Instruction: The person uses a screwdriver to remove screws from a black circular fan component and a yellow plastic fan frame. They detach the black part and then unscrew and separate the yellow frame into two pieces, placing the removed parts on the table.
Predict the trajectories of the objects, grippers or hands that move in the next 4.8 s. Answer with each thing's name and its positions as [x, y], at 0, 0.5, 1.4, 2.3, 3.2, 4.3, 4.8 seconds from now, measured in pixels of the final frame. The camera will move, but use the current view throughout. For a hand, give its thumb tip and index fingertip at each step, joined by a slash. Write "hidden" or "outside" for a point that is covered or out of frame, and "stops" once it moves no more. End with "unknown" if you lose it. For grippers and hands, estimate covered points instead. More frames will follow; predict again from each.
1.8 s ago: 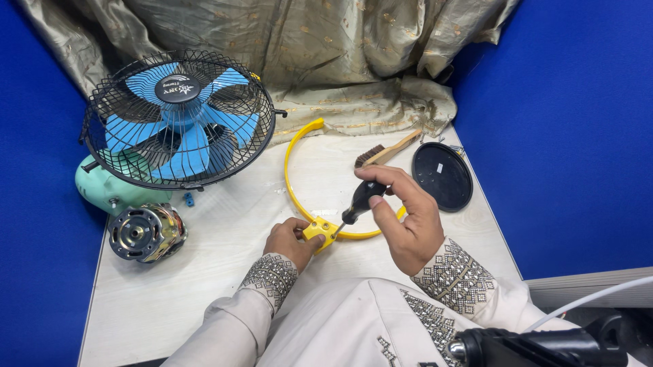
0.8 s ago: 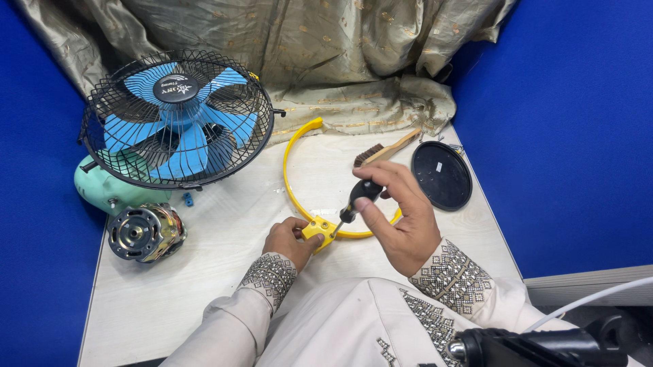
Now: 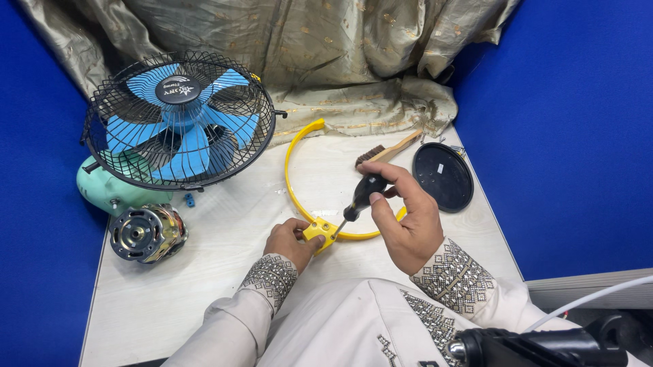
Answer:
right hand: [375, 196]/[365, 165] [357, 205]/[359, 171] [353, 210]/[354, 178] [367, 203]/[359, 173] [373, 204]/[359, 169] [367, 203]/[358, 172] [360, 201]/[361, 171]

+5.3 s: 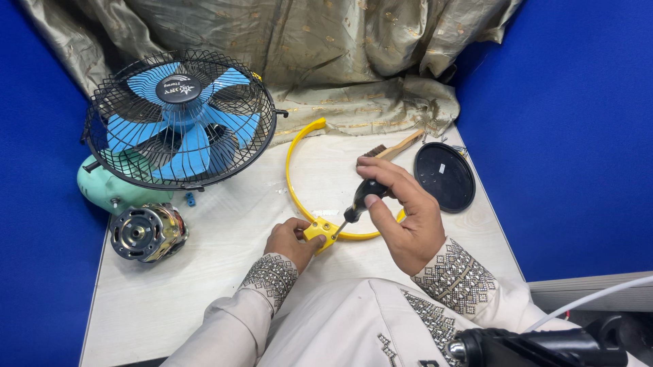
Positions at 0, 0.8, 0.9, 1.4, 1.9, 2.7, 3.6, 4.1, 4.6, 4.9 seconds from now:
curved yellow plastic fan frame: [318, 223] [319, 224] [318, 224] [318, 224] [317, 224] [317, 224] [319, 226] [328, 234] stops
right hand: [372, 202]/[361, 170] [353, 209]/[353, 177] [367, 202]/[358, 171] [358, 206]/[359, 176] [374, 201]/[363, 169] [361, 204]/[357, 173] [370, 197]/[375, 160] [362, 201]/[364, 167] stops

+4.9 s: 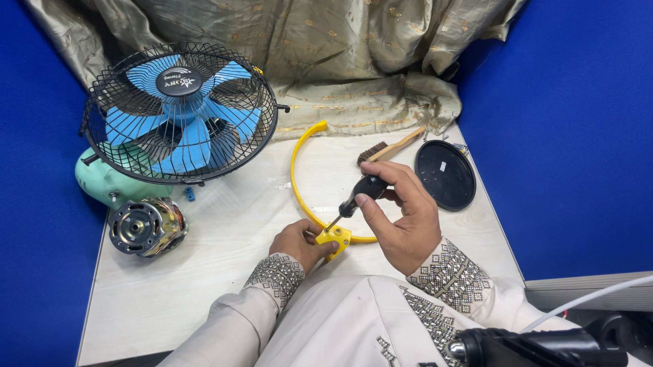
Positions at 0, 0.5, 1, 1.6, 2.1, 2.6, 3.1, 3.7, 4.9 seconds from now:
left hand: [336, 249]/[318, 236] [337, 248]/[319, 236] [337, 248]/[320, 236] [336, 249]/[320, 236] [336, 249]/[319, 237] [337, 249]/[320, 236] [337, 248]/[320, 236] [338, 247]/[318, 234] [341, 251]/[329, 221]
right hand: [361, 199]/[365, 166] [345, 206]/[353, 168] [349, 201]/[352, 162] [360, 196]/[353, 160] [350, 201]/[352, 166] [359, 195]/[359, 161] [361, 196]/[354, 168] [353, 194]/[353, 168] [355, 199]/[350, 168]

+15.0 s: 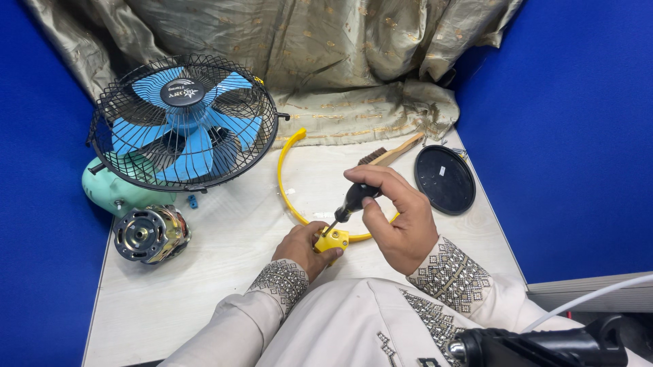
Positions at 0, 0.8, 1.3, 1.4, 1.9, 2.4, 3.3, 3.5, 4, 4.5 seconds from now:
right hand: [369, 203]/[350, 174] [355, 206]/[348, 174] [358, 202]/[353, 170] [362, 201]/[349, 171] [351, 204]/[344, 178] [370, 202]/[350, 171] [350, 212]/[347, 174] [361, 208]/[347, 177] [354, 204]/[348, 176] [360, 210]/[346, 181]

